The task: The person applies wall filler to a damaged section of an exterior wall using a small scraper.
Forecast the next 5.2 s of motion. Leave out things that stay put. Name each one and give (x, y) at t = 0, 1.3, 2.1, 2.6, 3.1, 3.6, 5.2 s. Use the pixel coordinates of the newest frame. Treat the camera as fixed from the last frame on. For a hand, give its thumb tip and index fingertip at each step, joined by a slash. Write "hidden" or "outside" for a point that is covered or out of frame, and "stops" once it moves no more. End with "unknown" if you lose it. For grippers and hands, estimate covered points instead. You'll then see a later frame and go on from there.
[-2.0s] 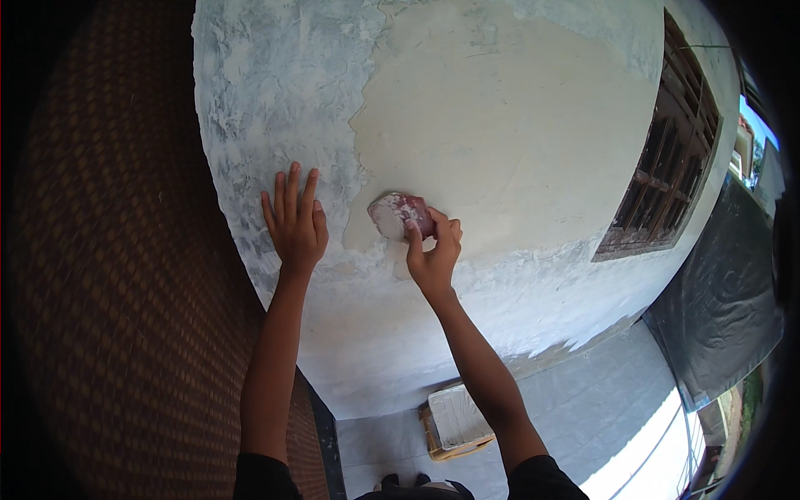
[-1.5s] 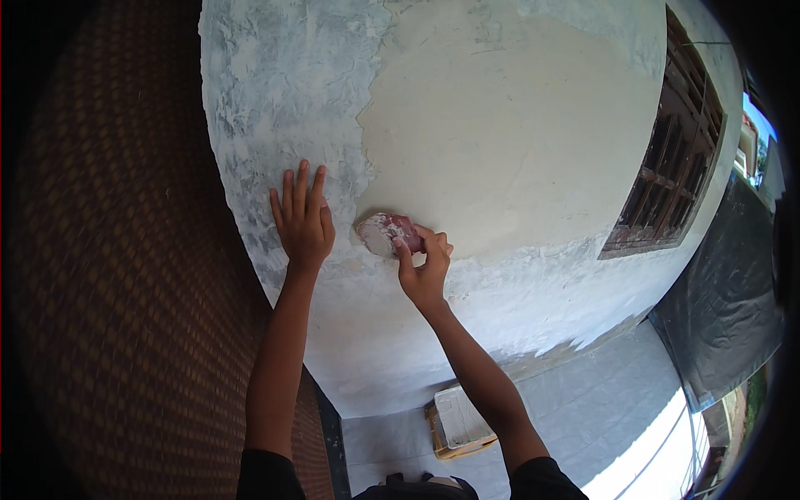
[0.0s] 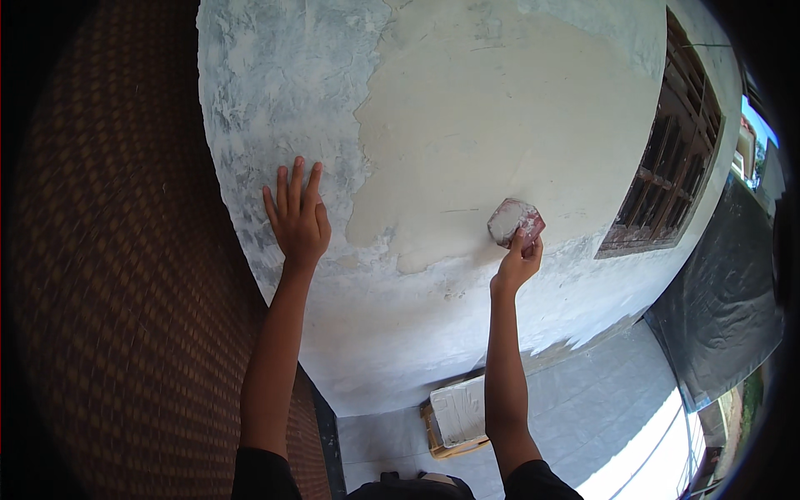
red plastic filler scraper: (515, 224) (502, 227) (478, 230) (408, 274) (511, 219) (508, 215) (418, 219)
right hand: (514, 230)/(522, 227) (506, 234)/(514, 228) (487, 240)/(497, 232) (425, 277)/(430, 265) (509, 229)/(515, 223) (512, 221)/(518, 217) (429, 227)/(436, 215)

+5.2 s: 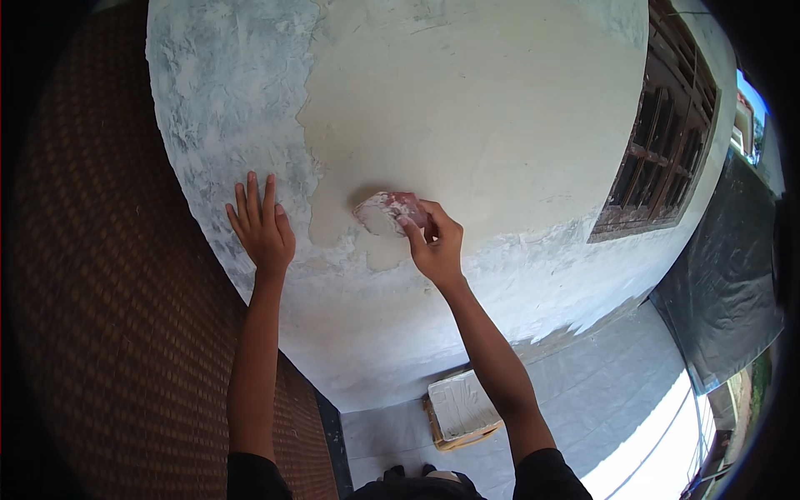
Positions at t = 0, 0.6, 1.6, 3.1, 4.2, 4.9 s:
red plastic filler scraper: (391, 214) (402, 214) (538, 230) (391, 214) (356, 223) (438, 196)
right hand: (404, 222)/(411, 208) (426, 214)/(434, 201) (539, 233)/(539, 233) (405, 224)/(414, 211) (374, 226)/(384, 213) (435, 203)/(445, 196)

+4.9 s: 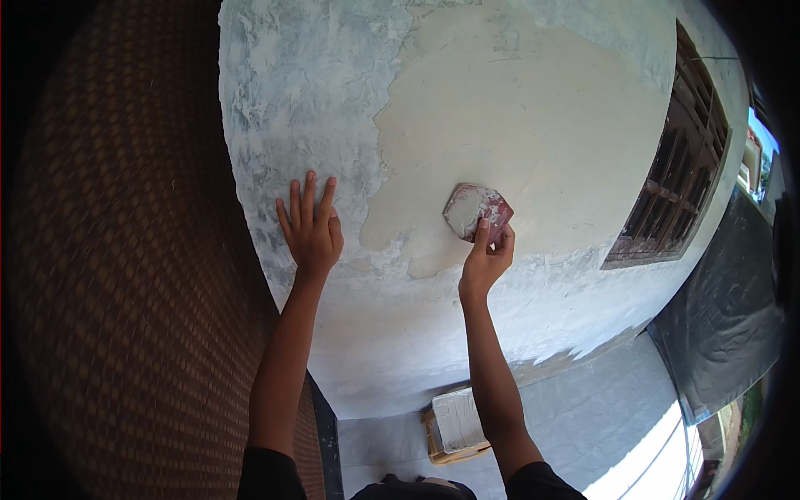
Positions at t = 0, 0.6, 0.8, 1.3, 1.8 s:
red plastic filler scraper: (478, 212) (437, 231) (418, 231) (454, 224) (481, 204)
right hand: (475, 219)/(482, 213) (446, 239)/(454, 230) (431, 239)/(439, 229) (452, 232)/(460, 223) (483, 213)/(489, 206)

